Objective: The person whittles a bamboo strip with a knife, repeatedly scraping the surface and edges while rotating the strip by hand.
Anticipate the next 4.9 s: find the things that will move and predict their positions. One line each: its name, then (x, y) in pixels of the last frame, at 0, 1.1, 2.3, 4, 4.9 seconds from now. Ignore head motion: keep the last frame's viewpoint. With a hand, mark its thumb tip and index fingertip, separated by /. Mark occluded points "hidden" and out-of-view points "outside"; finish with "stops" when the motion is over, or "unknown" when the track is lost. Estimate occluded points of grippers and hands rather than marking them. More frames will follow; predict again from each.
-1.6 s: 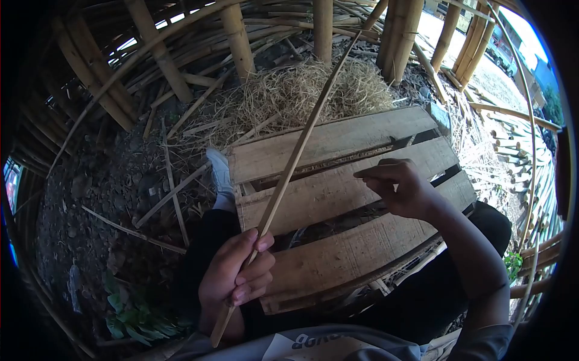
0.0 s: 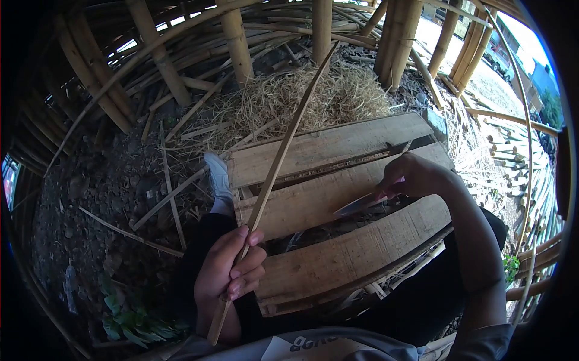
pink-handled knife: (373, 197) (362, 202) (362, 197) (373, 229) (373, 200)
right hand: (389, 193)/(376, 188) (380, 200)/(367, 197) (378, 199)/(363, 195) (385, 225)/(376, 221) (391, 199)/(385, 191)

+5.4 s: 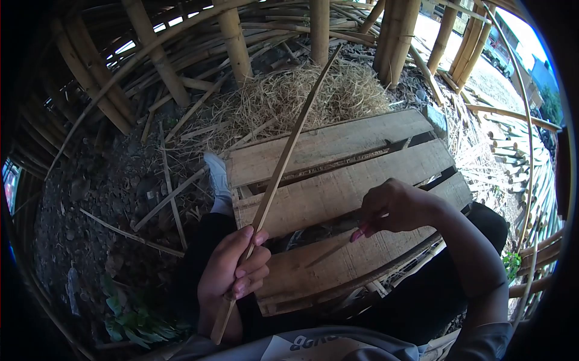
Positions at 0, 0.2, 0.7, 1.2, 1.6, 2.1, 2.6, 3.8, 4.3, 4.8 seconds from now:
long thin bamboo strip: (272, 185) (273, 185) (274, 184) (272, 185) (305, 195) (339, 210) (336, 202) hidden (327, 201) (327, 201)
pink-handled knife: (351, 238) (339, 223) (347, 180) (325, 212) (384, 123) (371, 143) (353, 170) (329, 191) (337, 170) (320, 196)
right hand: (367, 225)/(363, 220) (360, 230)/(356, 225) (362, 189)/(362, 182) (348, 209)/(334, 195) (391, 134)/(389, 142) (373, 138)/(383, 158) (357, 168)/(367, 188) (333, 189)/(351, 209) (340, 168)/(359, 193) (325, 192)/(342, 213)

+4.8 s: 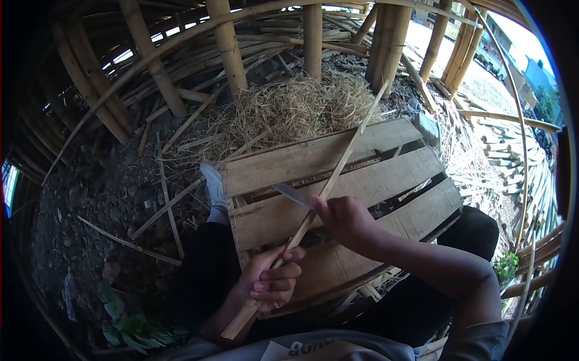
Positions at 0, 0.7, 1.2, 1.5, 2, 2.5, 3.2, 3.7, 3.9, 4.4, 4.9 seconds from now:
pink-handled knife: (310, 204) (324, 191) (336, 176) (337, 172) (327, 189) (335, 164) (326, 176) (330, 171) (325, 180) (315, 192) (332, 167)
left hand: (286, 243)/(285, 256) (295, 251)/(301, 271) (287, 248)/(293, 269) (288, 247)/(294, 268) (280, 248)/(287, 269) (283, 245)/(290, 264) (280, 245)/(287, 264) (284, 244)/(291, 263) (281, 248)/(288, 268) (279, 244)/(286, 262) (281, 245)/(287, 263)
right hand: (315, 200)/(332, 221) (331, 186)/(348, 210) (338, 176)/(359, 200) (338, 172)/(355, 195) (330, 189)/(349, 211) (337, 163)/(354, 186) (327, 178)/(346, 199) (327, 179)/(347, 198) (327, 181)/(349, 201) (319, 187)/(342, 208) (331, 170)/(350, 192)

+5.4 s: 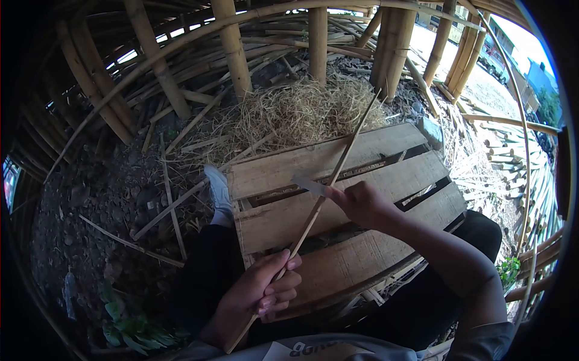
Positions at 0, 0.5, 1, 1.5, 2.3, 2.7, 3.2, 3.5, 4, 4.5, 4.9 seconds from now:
long thin bamboo strip: (313, 216) (311, 216) (317, 214) (315, 214) (323, 212) (332, 214) (335, 193) (335, 188) (335, 188) (331, 186) (326, 193)
pink-handled knife: (326, 191) (327, 190) (335, 174) (319, 196) (320, 215) (342, 188) (342, 180) (350, 169) (348, 173) (332, 194) (345, 176)
left hand: (284, 248)/(291, 267) (281, 251)/(288, 271) (288, 252)/(294, 269) (287, 249)/(293, 267) (298, 249)/(306, 268) (305, 260)/(325, 271) (300, 259)/(320, 264) (293, 252)/(308, 265) (293, 254)/(305, 270) (294, 250)/(305, 264) (280, 259)/(294, 275)
right hand: (329, 189)/(349, 211) (329, 190)/(349, 211) (331, 185)/(351, 208) (323, 197)/(345, 219) (306, 230)/(330, 239) (336, 200)/(338, 208) (338, 187)/(349, 199) (352, 169)/(363, 183) (347, 171)/(359, 190) (335, 192)/(356, 216) (346, 176)/(355, 196)

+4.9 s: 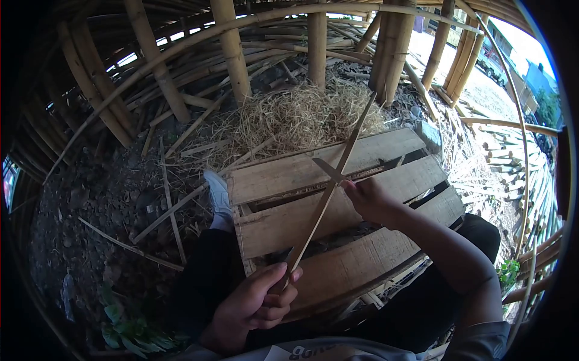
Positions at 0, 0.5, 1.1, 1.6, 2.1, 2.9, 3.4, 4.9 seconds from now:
pink-handled knife: (344, 181) (343, 179) (306, 230) (334, 202) (314, 232) (309, 247) (325, 224) (329, 232)
left hand: (280, 263)/(294, 279) (291, 253)/(304, 268) (288, 253)/(301, 268) (288, 252)/(302, 264) (290, 253)/(303, 266) (292, 253)/(308, 265) (290, 251)/(308, 264) (294, 252)/(312, 268)
right hand: (345, 181)/(354, 201) (342, 177)/(359, 200) (312, 226)/(328, 242) (336, 200)/(348, 220) (321, 231)/(331, 246) (314, 243)/(319, 271) (312, 241)/(310, 245) (318, 258)/(321, 266)

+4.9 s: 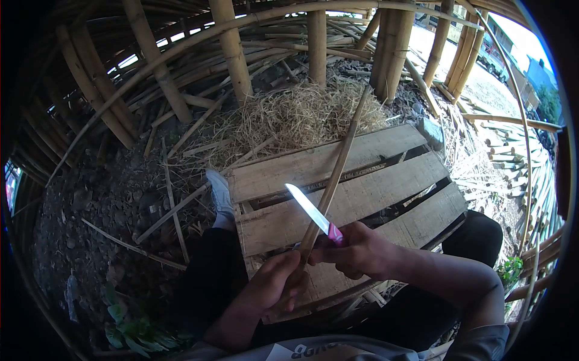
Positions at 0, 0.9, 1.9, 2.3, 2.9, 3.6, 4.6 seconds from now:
long thin bamboo strip: (329, 192) (329, 192) (334, 192) (328, 193) (315, 186) (291, 165) hidden
pink-handled knife: (329, 229) (361, 154) (317, 222) (369, 140) (365, 209) (326, 210) (359, 170)
left hand: (294, 249)/(313, 265) (297, 252)/(316, 265) (314, 269)/(323, 274) (297, 257)/(315, 268) (270, 245)/(289, 260) (247, 244)/(269, 258) unknown
right hand: (319, 256)/(322, 263) (348, 168)/(345, 171) (319, 242)/(327, 237) (370, 146)/(366, 159) (371, 206)/(369, 209) (341, 210)/(330, 202) (367, 177)/(363, 171)

